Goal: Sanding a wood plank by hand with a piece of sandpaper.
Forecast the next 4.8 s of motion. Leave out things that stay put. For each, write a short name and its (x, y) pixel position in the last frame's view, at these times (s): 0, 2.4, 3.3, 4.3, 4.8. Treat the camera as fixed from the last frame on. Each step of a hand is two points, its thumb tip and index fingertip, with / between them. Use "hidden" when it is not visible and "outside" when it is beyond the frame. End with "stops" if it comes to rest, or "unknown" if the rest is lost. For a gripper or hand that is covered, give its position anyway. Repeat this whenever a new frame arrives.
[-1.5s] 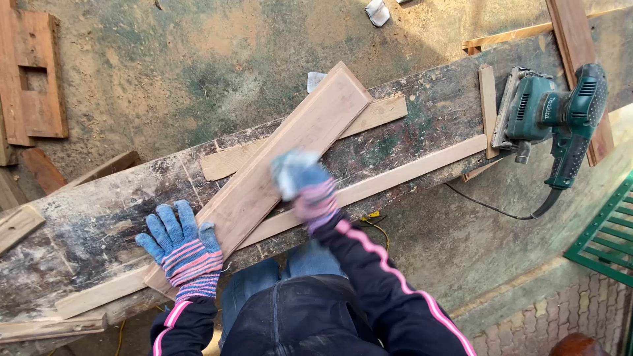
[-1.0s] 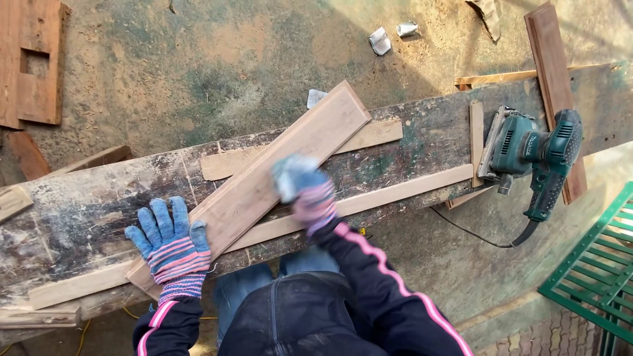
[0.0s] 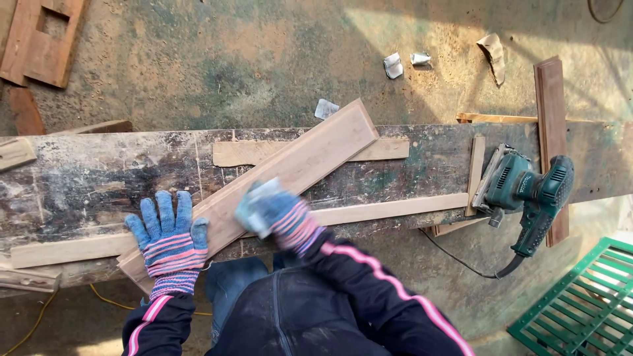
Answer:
light wooden plank with profiled edges: (249, 196) (246, 205) stops
folded blue-grey sandpaper: (259, 206) (276, 201) (344, 165) (312, 149) (298, 158)
right hand: (275, 189)/(268, 185) (285, 213)/(279, 203) (337, 175)/(329, 171) (306, 163)/(306, 150) (283, 176)/(278, 162)

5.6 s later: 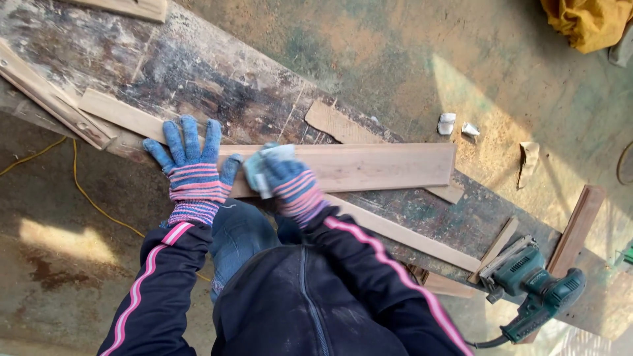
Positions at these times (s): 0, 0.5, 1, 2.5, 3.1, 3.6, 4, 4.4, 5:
light wooden plank with profiled edges: (315, 169) (311, 173) (312, 169) (328, 177) (325, 175) stops
folded blue-grey sandpaper: (267, 167) (279, 171) (296, 156) (437, 164) (386, 176) (385, 175) (428, 183) (441, 190) (408, 186)
left hand: (240, 164)/(213, 124) (239, 162)/(212, 125) (234, 158)/(213, 123) (295, 164)/(285, 125) (297, 164)/(286, 125) (296, 164)/(286, 124) stops
right hand: (281, 186)/(275, 163) (290, 188)/(287, 164) (306, 174)/(305, 148) (417, 172)/(430, 156) (385, 181)/(401, 167) (385, 191)/(393, 171) (413, 189)/(418, 175) (413, 196)/(418, 182) (390, 193)/(399, 178)

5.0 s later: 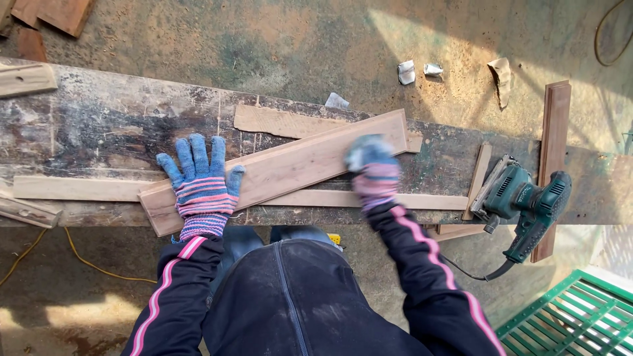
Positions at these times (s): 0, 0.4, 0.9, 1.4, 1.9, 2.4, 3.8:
light wooden plank with profiled edges: (275, 172) (275, 172) (273, 166) (279, 148) (288, 147) stops
folded blue-grey sandpaper: (365, 152) (391, 145) (401, 171) (351, 147) (344, 153) (385, 149) (305, 171)
left hand: (241, 172)/(216, 138) (241, 173)/(216, 139) (236, 169)/(212, 133) (235, 178)/(224, 133) (240, 180)/(230, 134) stops
right hand: (351, 165)/(353, 148) (386, 160)/(386, 140) (406, 180)/(413, 161) (343, 161)/(345, 134) (327, 169)/(328, 149) (362, 157)/(367, 144) (300, 177)/(309, 159)

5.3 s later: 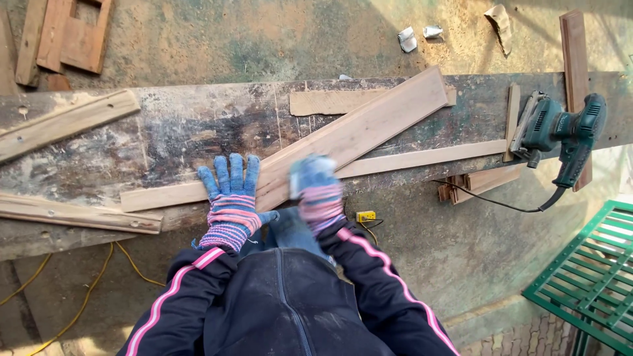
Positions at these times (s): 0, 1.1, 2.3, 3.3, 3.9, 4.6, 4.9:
folded blue-grey sandpaper: (310, 175) (331, 159) (301, 193) (313, 191) (373, 158) (361, 161) (277, 205)
left hand: (276, 219)/(252, 158) (266, 190)/(221, 193) (246, 188)/(216, 210) (227, 185)/(219, 191) (218, 196)/(205, 206) (249, 190)/(206, 207) (228, 184)/(208, 198)
right hand: (314, 181)/(315, 164) (340, 170)/(326, 158) (314, 207)/(304, 204) (319, 205)/(306, 199) (370, 170)/(359, 164) (359, 174)/(350, 168) (298, 218)/(286, 212)

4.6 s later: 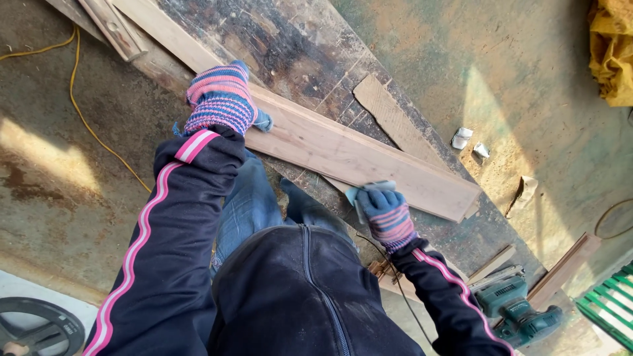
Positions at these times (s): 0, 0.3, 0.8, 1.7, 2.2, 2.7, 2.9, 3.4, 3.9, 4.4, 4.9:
light wooden plank with profiled edges: (348, 153) (361, 156) (356, 156) (365, 155) (349, 153) (355, 158) (361, 161) (360, 158) (357, 154) (360, 151) (363, 152)
folded blue-grey sandpaper: (370, 197) (264, 151) (284, 158) (260, 136) (375, 192) (296, 166) (322, 177) (358, 185) (350, 179) (327, 170) (318, 157)
left hand: (254, 112)/(202, 80) (242, 87)/(213, 76) (265, 113)/(227, 85) (261, 102)/(227, 80) (229, 97)/(192, 81) (227, 92)/(209, 88) (227, 95)/(212, 100) (227, 94)/(210, 94) (258, 109)/(218, 95) (267, 117)/(215, 93) (276, 122)/(235, 83)
right hand: (354, 204)/(355, 192) (268, 182)/(264, 166) (272, 179)/(268, 160) (261, 173)/(258, 164) (371, 208)/(365, 188) (292, 185)/(287, 166) (308, 194)/(304, 173) (351, 202)/(342, 183) (338, 195)/(334, 174) (322, 185)/(319, 166) (319, 173)/(312, 151)

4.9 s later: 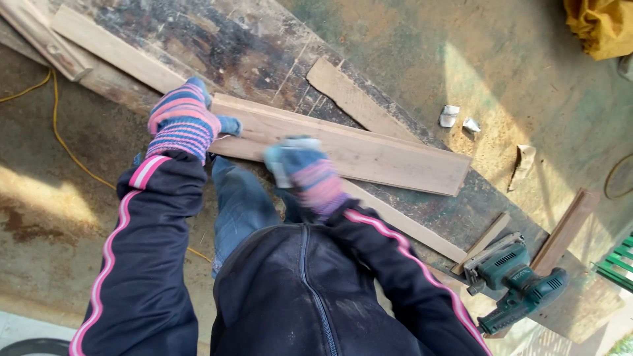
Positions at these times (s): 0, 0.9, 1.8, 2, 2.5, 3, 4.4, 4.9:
light wooden plank with profiled edges: (334, 147) (332, 147) (342, 155) (353, 158) (314, 119) (302, 120) (305, 110) (323, 115)
folded blue-grey sandpaper: (290, 158) (352, 169) (346, 169) (362, 172) (388, 190) (363, 156) (358, 142) (386, 156)
left hand: (241, 130)/(195, 97) (239, 127)/(191, 96) (241, 131)/(193, 95) (245, 138)/(207, 104) (170, 92)/(146, 57) (104, 32)/(114, 54) (241, 78)/(230, 44) (250, 81)/(245, 49)
right hand: (294, 174)/(283, 154) (351, 187)/(347, 163) (342, 184)/(357, 164) (355, 176)/(353, 163) (386, 197)/(395, 186) (355, 166)/(361, 137) (333, 135)/(335, 134) (366, 148)/(369, 140)

